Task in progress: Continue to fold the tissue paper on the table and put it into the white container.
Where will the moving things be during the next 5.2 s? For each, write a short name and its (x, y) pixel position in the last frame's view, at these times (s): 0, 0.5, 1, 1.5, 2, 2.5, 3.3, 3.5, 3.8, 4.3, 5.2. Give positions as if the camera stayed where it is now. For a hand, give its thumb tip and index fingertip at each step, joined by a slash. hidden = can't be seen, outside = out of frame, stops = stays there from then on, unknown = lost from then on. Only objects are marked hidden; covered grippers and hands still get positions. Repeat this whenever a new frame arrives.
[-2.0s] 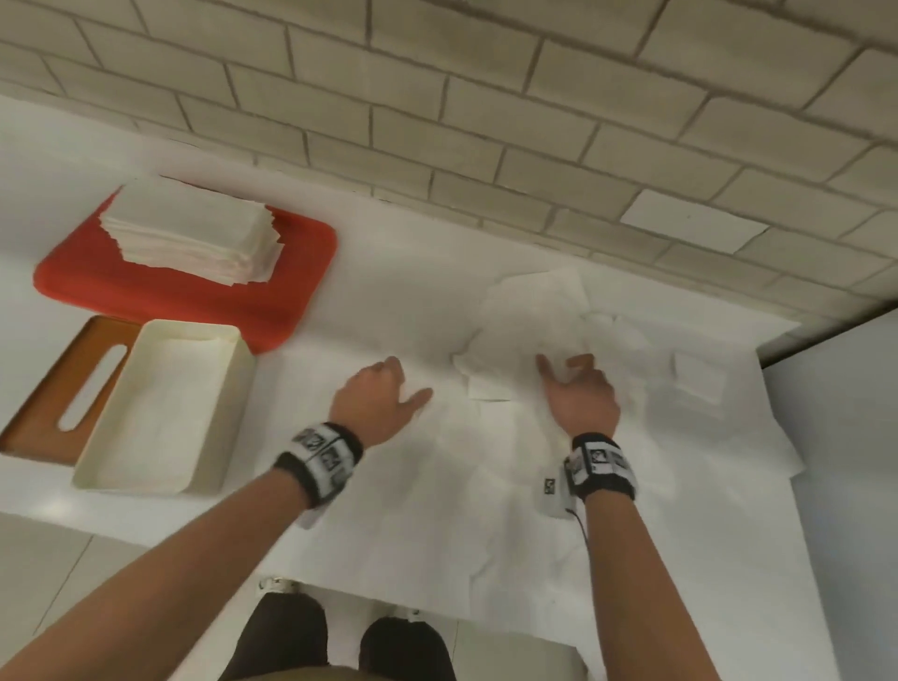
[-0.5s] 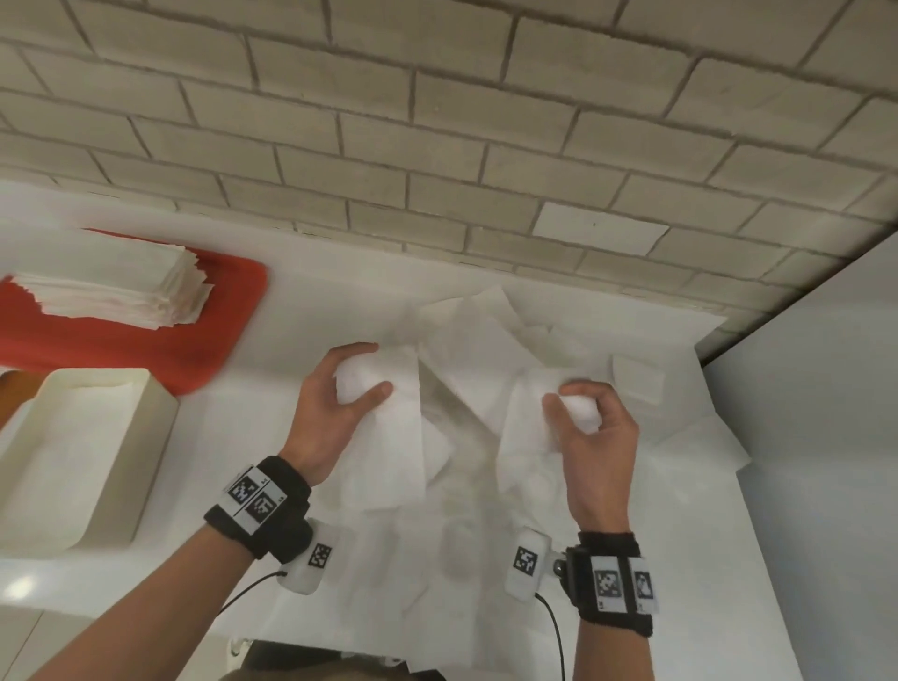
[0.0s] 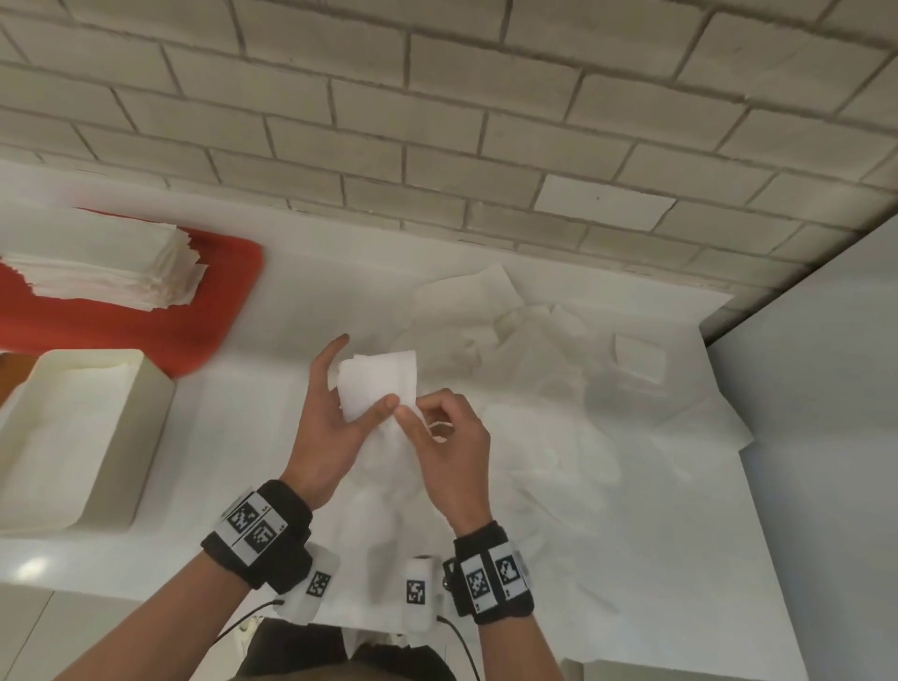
white tissue bunch: (379, 400) (394, 461) (335, 438) (298, 426) (295, 439) (330, 456) (364, 460) (342, 478) (370, 442) (364, 413) (345, 426)
white tissue sheet: hidden hidden (408, 408) (402, 407) (371, 377) hidden hidden hidden hidden hidden hidden
white tissue sheet: hidden hidden hidden hidden hidden hidden (391, 338) (366, 407) hidden hidden hidden
left hand: (397, 400)/(351, 340) (382, 416)/(381, 414) (325, 423)/(333, 411) (301, 408)/(263, 390) (299, 418)/(264, 378) (325, 401)/(337, 409) (349, 424)/(376, 436) (306, 396)/(378, 400) (367, 401)/(376, 411) (356, 377)/(367, 406) (342, 379)/(362, 385)
right hand: (400, 409)/(413, 419) (398, 424)/(416, 407) (425, 378)/(443, 383) (425, 372)/(446, 373) (395, 394)/(413, 399) (368, 417)/(376, 402) (443, 355)/(442, 330) (411, 453)/(399, 443) (398, 495)/(403, 489) (494, 388)/(496, 374) (342, 408)/(388, 373)

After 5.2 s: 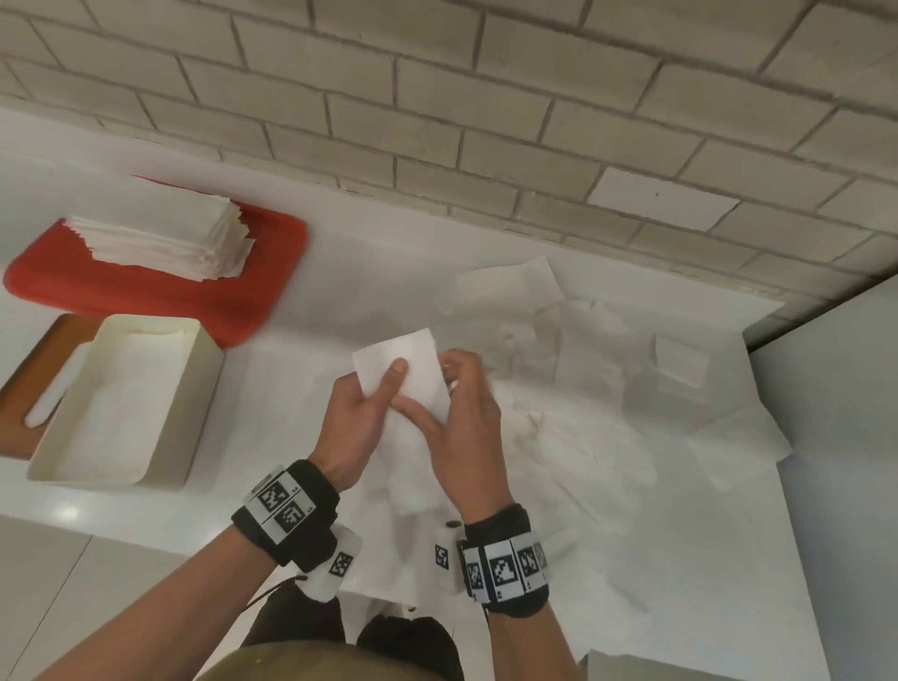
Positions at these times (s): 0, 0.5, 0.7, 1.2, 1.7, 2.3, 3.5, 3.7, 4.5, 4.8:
white tissue bunch: (406, 410) (134, 371) (102, 388) (126, 427) (128, 404) stops
white tissue bunch: hidden hidden hidden hidden (496, 582) (549, 579) (602, 574) (626, 556) (427, 483) (432, 494)
left hand: (397, 362)/(414, 370) (89, 294)/(128, 300) (42, 292)/(32, 244) (147, 426)/(173, 344) (492, 601)/(501, 545) (584, 504)/(561, 509) (615, 471)/(600, 484) (608, 468)/(584, 479) (410, 438)/(409, 435) (412, 478)/(446, 477)
right hand: (399, 391)/(442, 360) (150, 416)/(151, 395) (98, 429)/(111, 410) (219, 434)/(221, 420) (594, 619)/(627, 581) (677, 564)/(684, 577) (675, 597)/(695, 600) (657, 626)/(642, 597) (519, 542)/(545, 498) (538, 503)/(559, 507)

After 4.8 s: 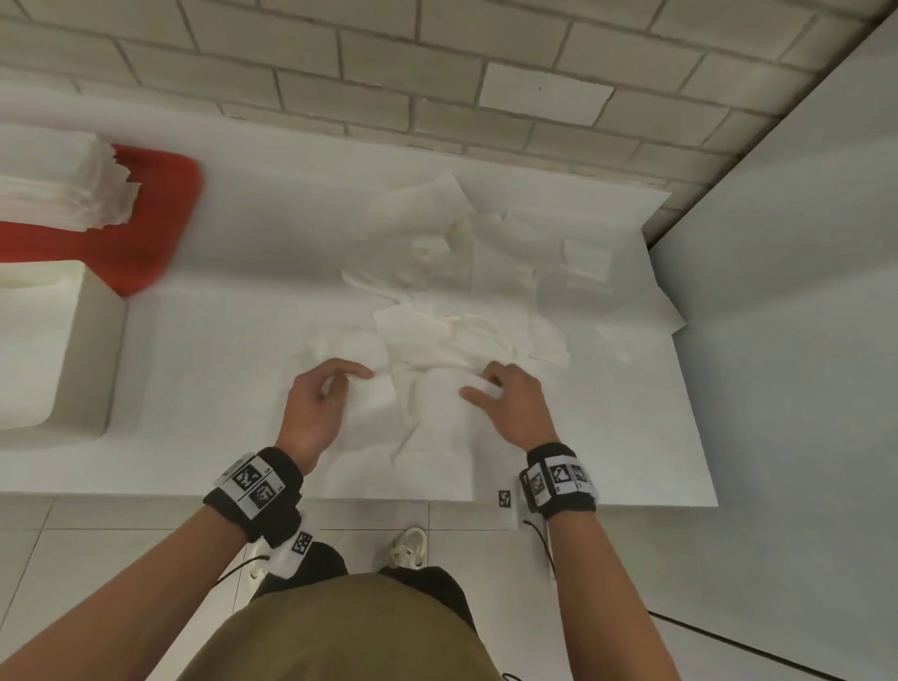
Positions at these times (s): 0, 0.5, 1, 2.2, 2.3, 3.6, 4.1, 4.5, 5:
white tissue bunch: (358, 393) (410, 378) (316, 362) (324, 367) (330, 365) (288, 333) (319, 356) (360, 369) (308, 377)
white tissue sheet: hidden hidden hidden hidden hidden (394, 438) (384, 403) hidden hidden
left hand: (338, 382)/(368, 375) (373, 328)/(411, 340) (317, 347)/(315, 349) (295, 336)/(307, 339) (308, 333)/(306, 342) (286, 314)/(289, 331) (318, 336)/(325, 340) (320, 336)/(355, 342) (282, 340)/(289, 338)
right hand: (461, 390)/(481, 392) (444, 348)/(448, 336) (441, 415)/(452, 429) (447, 417)/(444, 382) (454, 394)/(453, 385) (409, 457)/(400, 411) (402, 381)/(408, 374) (387, 335)/(396, 331) (421, 381)/(423, 359)

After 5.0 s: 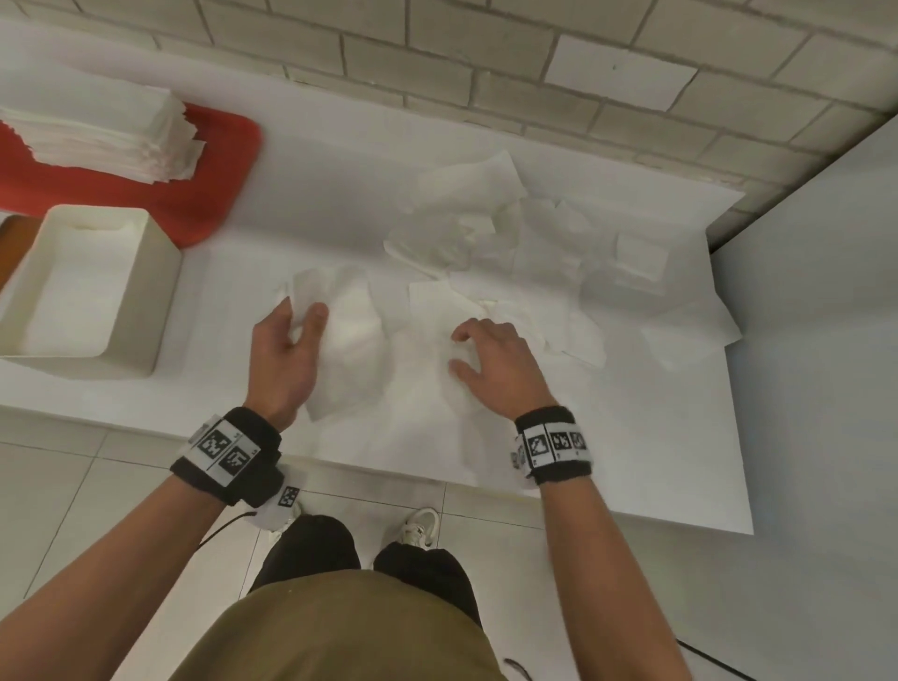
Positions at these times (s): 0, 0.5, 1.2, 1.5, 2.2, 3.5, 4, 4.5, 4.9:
white tissue bunch: (341, 341) (321, 346) (267, 283) (3, 249) (79, 294) (62, 283) (62, 283) hidden hidden
white tissue bunch: hidden hidden hidden hidden hidden (320, 288) (203, 270) outside (52, 284)
white tissue sheet: (435, 372) (436, 329) hidden hidden hidden hidden hidden hidden hidden
left hand: (320, 303)/(327, 301) (281, 323)/(318, 312) (273, 279)/(275, 258) outside (103, 352)/(137, 252) (310, 262)/(315, 282) (196, 243)/(241, 246) outside (120, 333)/(139, 245)
right hand: (452, 361)/(456, 340) (453, 325)/(459, 325) (269, 325)/(303, 268) (90, 318)/(89, 290) (146, 299)/(133, 289) (458, 230)/(449, 259) (278, 239)/(292, 257) (74, 303)/(80, 284) (82, 307)/(91, 288)

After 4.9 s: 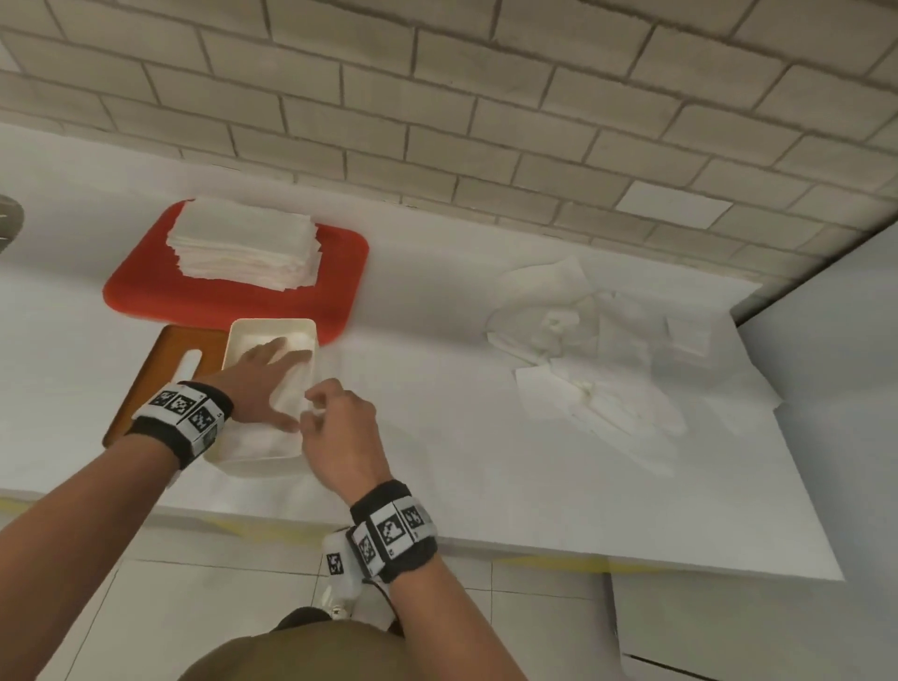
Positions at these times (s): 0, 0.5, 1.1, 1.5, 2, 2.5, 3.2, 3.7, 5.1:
white tissue bunch: (269, 393) (327, 350) hidden hidden hidden hidden hidden hidden hidden
folded white tissue: (688, 334) (688, 334) (677, 330) (724, 377) (658, 360) (629, 364) (590, 369) (593, 369) (637, 378)
flat white tissue sheet: (739, 400) (739, 400) (739, 400) (739, 400) (730, 403) (672, 392) hidden hidden hidden
left hand: (299, 431)/(305, 350) (446, 338)/(452, 304) (625, 376)/(632, 366) (733, 389)/(742, 337) (667, 339)/(657, 337) (649, 349)/(674, 352) (591, 341)/(585, 337) (596, 345)/(574, 304) (640, 329)/(641, 337)
right hand: (308, 414)/(307, 396) (643, 380)/(647, 379) (696, 327)/(698, 338) (750, 352)/(743, 360) (750, 390)/(753, 378) (724, 374)/(729, 324) (624, 312)/(626, 320) (633, 296)/(633, 294) (712, 333)/(712, 320)

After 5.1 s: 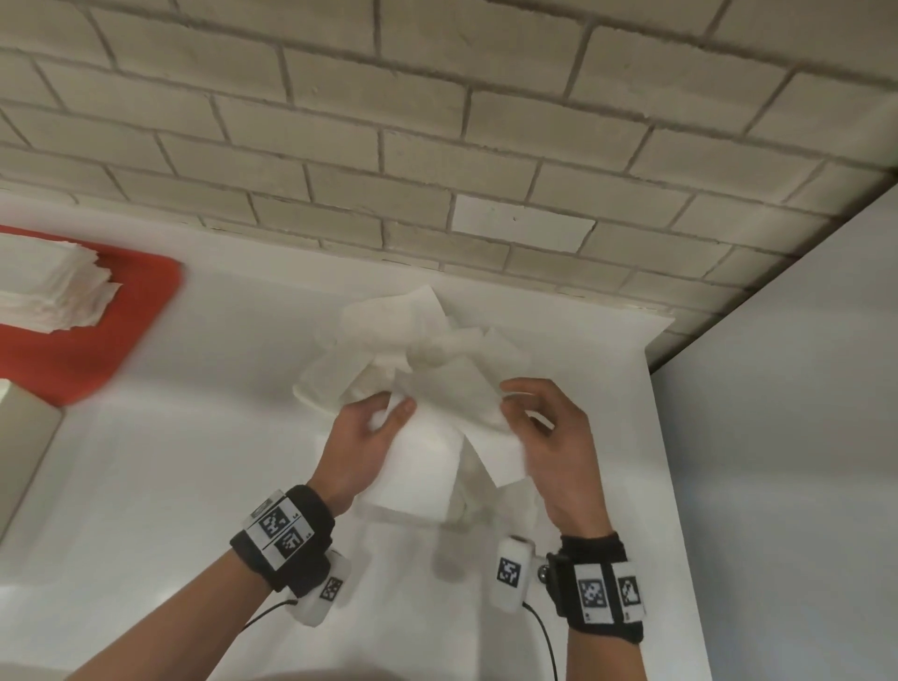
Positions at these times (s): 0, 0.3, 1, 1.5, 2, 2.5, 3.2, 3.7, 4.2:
folded white tissue: (414, 463) (435, 461) (451, 469) (446, 467) (450, 453) (440, 464) (373, 427) (399, 440) (405, 456)
white tissue sheet: hidden hidden hidden hidden hidden hidden (488, 353) (438, 370) (420, 443)
left hand: (412, 398)/(421, 406) (408, 427)/(420, 440) (437, 454)/(429, 480) (438, 445)/(449, 455) (432, 430)/(412, 466) (399, 423)/(426, 425) (347, 394)/(323, 371) (360, 361)/(423, 378) (388, 391)/(406, 400)
right hand: (509, 405)/(506, 387) (504, 436)/(508, 410) (500, 437)/(482, 436) (483, 425)/(475, 425) (500, 419)/(484, 428) (470, 417)/(470, 417) (503, 350)/(514, 345) (441, 417)/(422, 424) (446, 459)/(473, 475)

